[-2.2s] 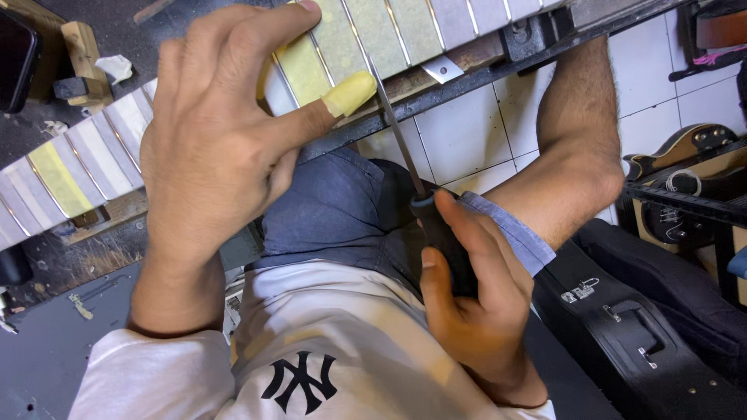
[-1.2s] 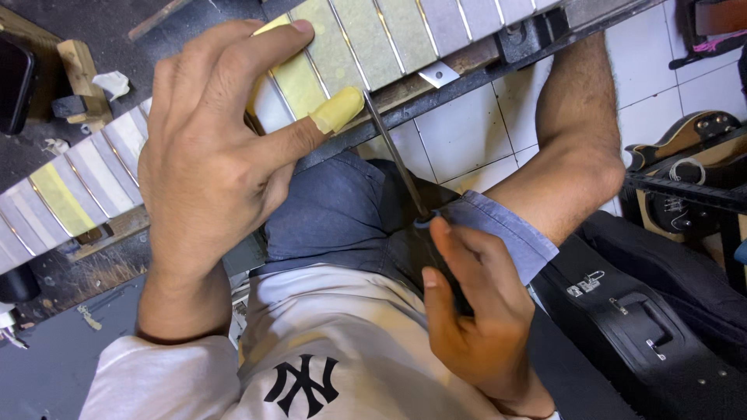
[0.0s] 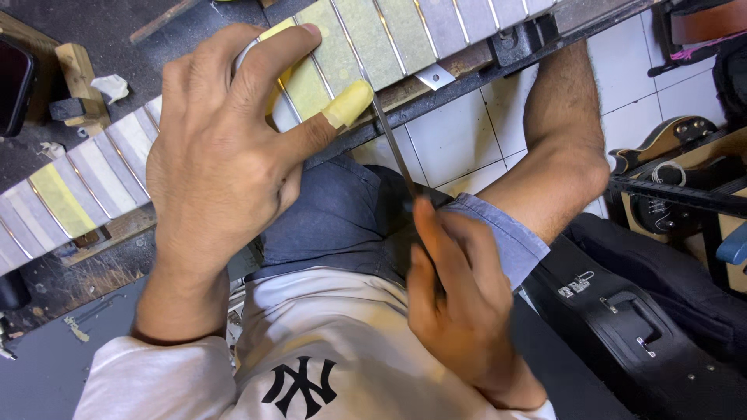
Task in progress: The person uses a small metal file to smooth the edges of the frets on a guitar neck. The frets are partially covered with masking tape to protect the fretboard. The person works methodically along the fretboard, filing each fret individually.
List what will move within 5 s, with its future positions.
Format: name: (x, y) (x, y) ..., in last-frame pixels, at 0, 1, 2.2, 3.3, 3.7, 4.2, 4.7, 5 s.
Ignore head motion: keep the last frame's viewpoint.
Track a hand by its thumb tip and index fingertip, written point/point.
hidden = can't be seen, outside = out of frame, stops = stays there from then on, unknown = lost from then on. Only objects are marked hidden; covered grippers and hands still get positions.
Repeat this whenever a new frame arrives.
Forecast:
metal file with black and blue handle: (411, 189) (410, 211) (408, 177) (429, 112) (395, 125) (376, 87) (406, 160) (385, 105)
left hand: (313, 116)/(343, 115) (315, 126)/(305, 102) (323, 110)/(341, 67) (310, 118)/(335, 59) (317, 97)/(334, 79) (318, 86)/(328, 72) (318, 91)/(334, 65) (325, 90)/(352, 65)
right hand: (425, 246)/(425, 207) (417, 276)/(434, 222) (434, 249)/(413, 203) (459, 189)/(466, 114) (437, 194)/(428, 132) (400, 170)/(408, 86) (434, 227)/(428, 165) (418, 187)/(415, 119)

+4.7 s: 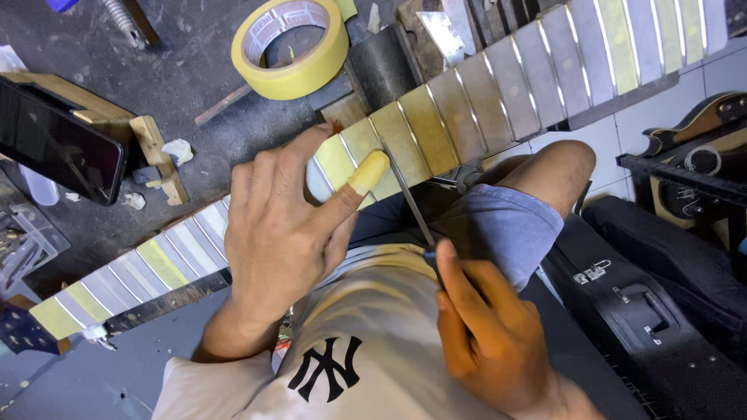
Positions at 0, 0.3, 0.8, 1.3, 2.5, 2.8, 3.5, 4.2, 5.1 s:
metal file with black and blue handle: (427, 237) (410, 199) (430, 235) (431, 245) (430, 243) (421, 221) (420, 178) (479, 225) (458, 205)
left hand: (354, 187)/(367, 168) (360, 187)/(382, 169) (362, 193)/(379, 180) (362, 191)/(366, 188) (351, 195)/(370, 174) (357, 197)/(368, 162) (352, 205)/(357, 166) (373, 197)/(339, 132) (349, 208)/(334, 124)
right hand: (449, 293)/(445, 247) (437, 267)/(435, 216) (460, 296)/(457, 242) (451, 296)/(448, 255) (456, 296)/(428, 264) (430, 295)/(413, 237) (432, 271)/(414, 189) (483, 278)/(501, 244) (473, 274)/(493, 220)

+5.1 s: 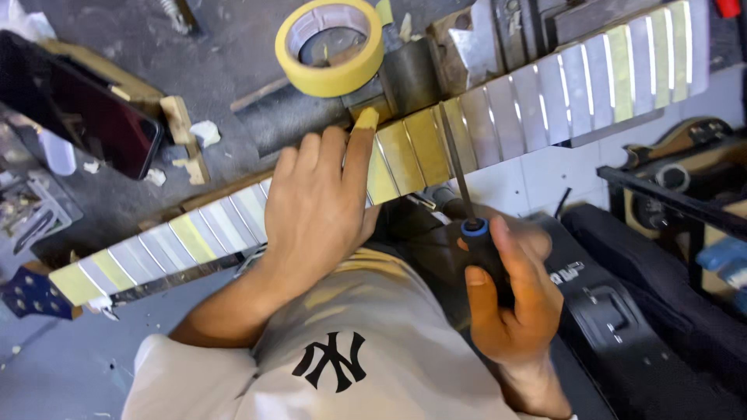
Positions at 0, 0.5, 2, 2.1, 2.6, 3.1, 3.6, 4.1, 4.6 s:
metal file with black and blue handle: (468, 208) (453, 293) (394, 249) (402, 270) (385, 238) (366, 218) (406, 251) (399, 241) (400, 274)
left hand: (365, 201)/(365, 127) (348, 231)/(325, 176) (315, 220)/(359, 204) (315, 219)/(361, 204) (311, 206)/(360, 196) (323, 215)/(351, 191) (327, 206)/(327, 209) (326, 226)/(330, 216) (327, 223)/(347, 220)
right hand: (476, 267)/(498, 223) (447, 344)/(470, 306) (407, 289)/(403, 262) (416, 312)/(407, 287) (397, 284)/(390, 251) (385, 258)/(373, 226) (404, 296)/(432, 264) (395, 291)/(420, 251) (410, 311)/(410, 282)

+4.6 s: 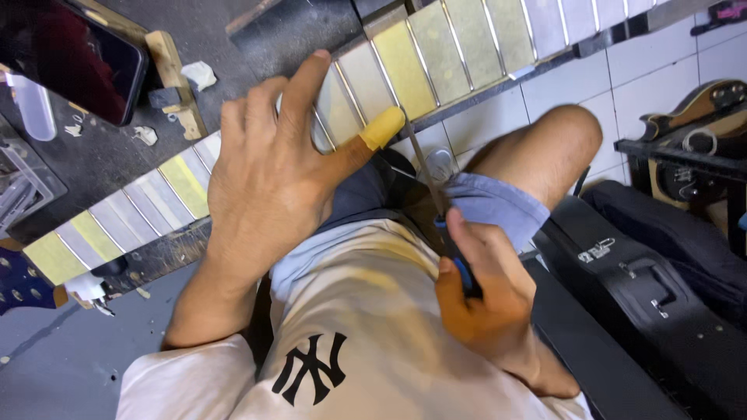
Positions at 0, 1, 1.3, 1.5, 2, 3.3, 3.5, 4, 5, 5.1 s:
metal file with black and blue handle: (439, 208) (402, 115) (420, 153) (407, 121) (431, 170) (441, 201) (405, 124) (415, 131) (407, 121) (421, 157)
left hand: (343, 147)/(368, 143) (354, 133)/(385, 119) (361, 140)/(379, 132) (365, 137)/(381, 122) (358, 133)/(384, 122) (349, 142)/(387, 134) (355, 137)/(386, 127) (346, 138)/(380, 138) (339, 141)/(378, 133) (352, 138)/(381, 134)
right hand: (454, 255)/(453, 215) (425, 191)/(417, 130) (440, 213)/(430, 161) (428, 202)/(425, 140) (454, 232)/(448, 180) (461, 244)/(460, 212) (423, 187)/(423, 133) (437, 196)/(446, 141) (417, 184)/(424, 133) (434, 215)/(440, 170)

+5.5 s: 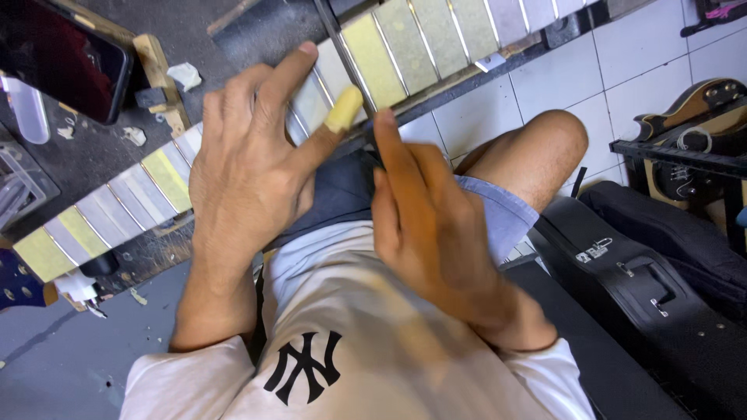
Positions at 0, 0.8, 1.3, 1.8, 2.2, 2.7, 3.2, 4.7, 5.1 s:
metal file with black and blue handle: (370, 108) (419, 191) (421, 203) (405, 147) (420, 204) (410, 177) (398, 146) (383, 109) (388, 128)
left hand: (328, 125)/(350, 111) (348, 129)/(353, 126) (336, 126)/(360, 123) (336, 131)/(336, 151) (316, 135)/(351, 138) (330, 126)/(345, 109) (356, 121)/(336, 141) (349, 125)/(347, 152) (345, 127)/(361, 133)
right hand: (385, 173)/(385, 116) (437, 245)/(436, 203) (440, 256)/(437, 216) (425, 207)/(429, 152) (437, 255)/(439, 216) (428, 230)/(428, 181) (413, 202)/(415, 144) (415, 174)/(415, 115) (404, 195)/(406, 144)

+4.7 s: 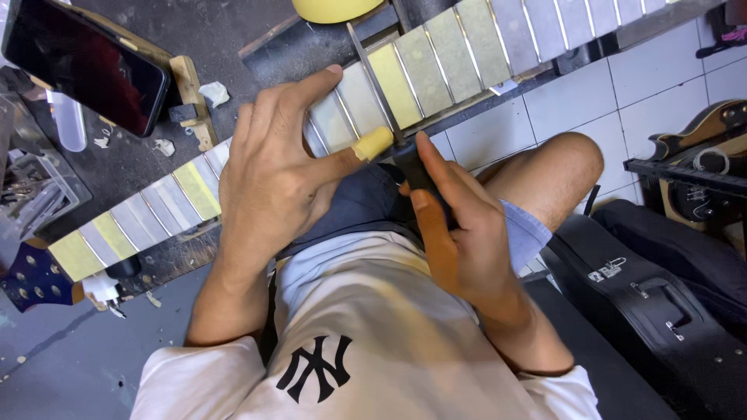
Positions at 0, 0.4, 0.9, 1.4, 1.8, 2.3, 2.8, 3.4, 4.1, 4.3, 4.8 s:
metal file with black and blue handle: (394, 128) (399, 146) (397, 135) (419, 194) (415, 174) (417, 183) (423, 165) (424, 205) (400, 146) (413, 188) (391, 126)
left hand: (362, 144)/(359, 168) (358, 145)/(373, 151) (363, 144)/(357, 160) (357, 142)/(380, 144) (360, 145)/(367, 148) (337, 145)/(374, 135) (354, 146)/(353, 155) (335, 145)/(382, 119) (339, 139)/(379, 116) (340, 142)/(382, 113) (347, 144)/(383, 110)
right hand: (424, 191)/(425, 135) (413, 210)/(415, 163) (419, 198)/(424, 148) (439, 243)/(442, 207) (430, 226)/(431, 182) (435, 238)/(434, 194) (441, 219)/(441, 172) (444, 259)/(441, 227) (414, 209)/(419, 160) (425, 244)/(430, 203) (405, 191)/(408, 135)

